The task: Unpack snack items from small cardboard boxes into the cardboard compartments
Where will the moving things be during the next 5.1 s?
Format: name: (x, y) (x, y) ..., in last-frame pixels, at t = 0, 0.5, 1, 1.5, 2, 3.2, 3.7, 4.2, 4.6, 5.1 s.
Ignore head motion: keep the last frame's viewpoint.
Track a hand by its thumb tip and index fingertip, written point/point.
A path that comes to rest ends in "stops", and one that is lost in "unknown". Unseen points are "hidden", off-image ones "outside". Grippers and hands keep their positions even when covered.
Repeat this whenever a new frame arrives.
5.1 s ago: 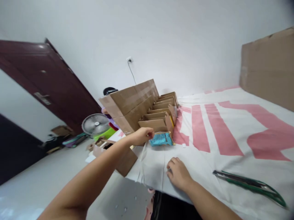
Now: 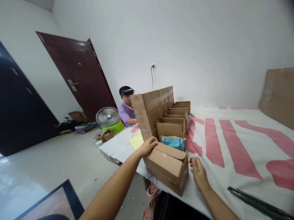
small brown cardboard box: (167, 166) (177, 167) (177, 167) (176, 167) (176, 166) (176, 170) (176, 170) (177, 169) (178, 168) (177, 165)
green utility knife: (260, 204) (260, 204) (260, 204) (262, 213) (251, 189) (167, 150) (164, 150) (166, 149) (170, 151) (226, 169)
left hand: (157, 142)/(158, 142) (168, 143)/(166, 144) (170, 143)/(166, 144) (165, 141)/(166, 143) (159, 144)/(163, 142) (160, 144)/(163, 143) (158, 143)/(163, 142) (158, 147)/(164, 142) stops
right hand: (192, 159)/(189, 161) (200, 157)/(194, 157) unknown

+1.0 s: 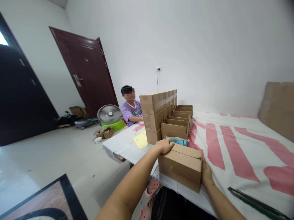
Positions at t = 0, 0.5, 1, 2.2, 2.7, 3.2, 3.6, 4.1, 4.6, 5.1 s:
green utility knife: (260, 204) (260, 209) (252, 184) (179, 146) (176, 146) (177, 146) (181, 147) (229, 168) (239, 181) (239, 181)
left hand: (175, 143)/(171, 144) (171, 140)/(172, 143) (166, 143)/(168, 142) (166, 143)/(168, 143) (164, 142)/(169, 142) (165, 145)/(169, 142) (166, 146)/(168, 143) (166, 144)/(168, 143) (166, 144)/(169, 143) (148, 134)/(148, 135)

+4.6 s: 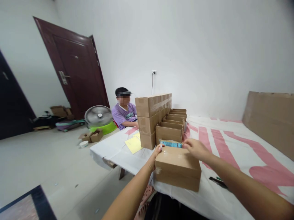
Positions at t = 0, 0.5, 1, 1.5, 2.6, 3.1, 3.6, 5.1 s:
left hand: (161, 147)/(164, 146) (142, 137)/(143, 138) (139, 126)/(137, 125) (139, 129)/(137, 128) (136, 131)/(138, 133) unknown
right hand: (187, 144)/(184, 146) (167, 154)/(167, 155) (167, 154)/(166, 156) (167, 154)/(167, 156) (167, 154)/(167, 156) (167, 154)/(167, 156) (167, 154)/(167, 156) (192, 170)/(191, 171)

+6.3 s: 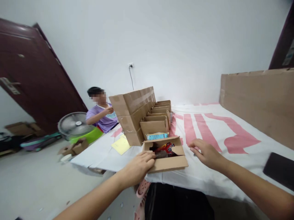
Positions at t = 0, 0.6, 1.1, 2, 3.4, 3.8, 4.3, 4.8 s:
small brown cardboard box: (165, 156) (165, 154) (164, 153) (167, 154) (170, 150) (169, 150) (156, 144) (149, 143)
red snack packet: (164, 149) (164, 149) (162, 148) (164, 141) (169, 110) (198, 148) (163, 156) (155, 160)
left hand: (150, 167)/(155, 167) (147, 167)/(158, 153) (146, 173)/(158, 152) (153, 174)/(158, 151) (163, 115)/(159, 110) (166, 159)/(169, 144) (147, 141)/(151, 136) (152, 166)/(154, 151)
right hand: (192, 147)/(190, 149) (176, 150)/(179, 145) (175, 145)/(173, 145) (171, 127)/(171, 129) (170, 114)/(171, 111) (204, 147)/(199, 142) (166, 160)/(169, 152) (163, 168)/(165, 158)

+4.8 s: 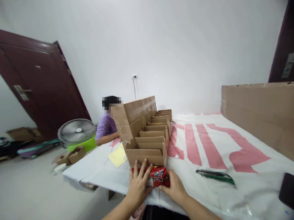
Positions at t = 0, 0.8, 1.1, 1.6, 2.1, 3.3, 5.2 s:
small brown cardboard box: (147, 156) (150, 150) (151, 145) (153, 140) (154, 136) stops
red snack packet: (153, 177) (153, 167) (154, 162) (156, 155) (157, 149) (152, 148) (152, 149)
left hand: (149, 183)/(152, 165) (149, 173)/(153, 158) (151, 169)/(154, 154) (154, 161)/(156, 148) (156, 156)/(157, 144) (156, 159)/(160, 149) (106, 155)/(106, 151)
right hand: (162, 187)/(164, 175) (166, 188)/(163, 178) (165, 188)/(164, 178) (165, 189)/(163, 181) stops

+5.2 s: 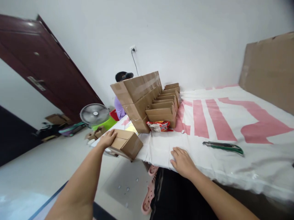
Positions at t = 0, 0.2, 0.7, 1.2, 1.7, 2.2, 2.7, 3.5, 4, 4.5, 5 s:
small brown cardboard box: (125, 144) (132, 144) (159, 146) (173, 147) (173, 147) (173, 149) (173, 149) (172, 147) (173, 147) (172, 150) (170, 145)
green utility knife: (224, 147) (224, 147) (224, 147) (221, 147) (183, 123) (163, 127) (165, 127) (213, 141) (209, 149) stops
left hand: (117, 131)/(117, 129) (124, 132)/(122, 130) (154, 131)/(147, 130) (156, 137)/(159, 130) (153, 139)/(156, 131) stops

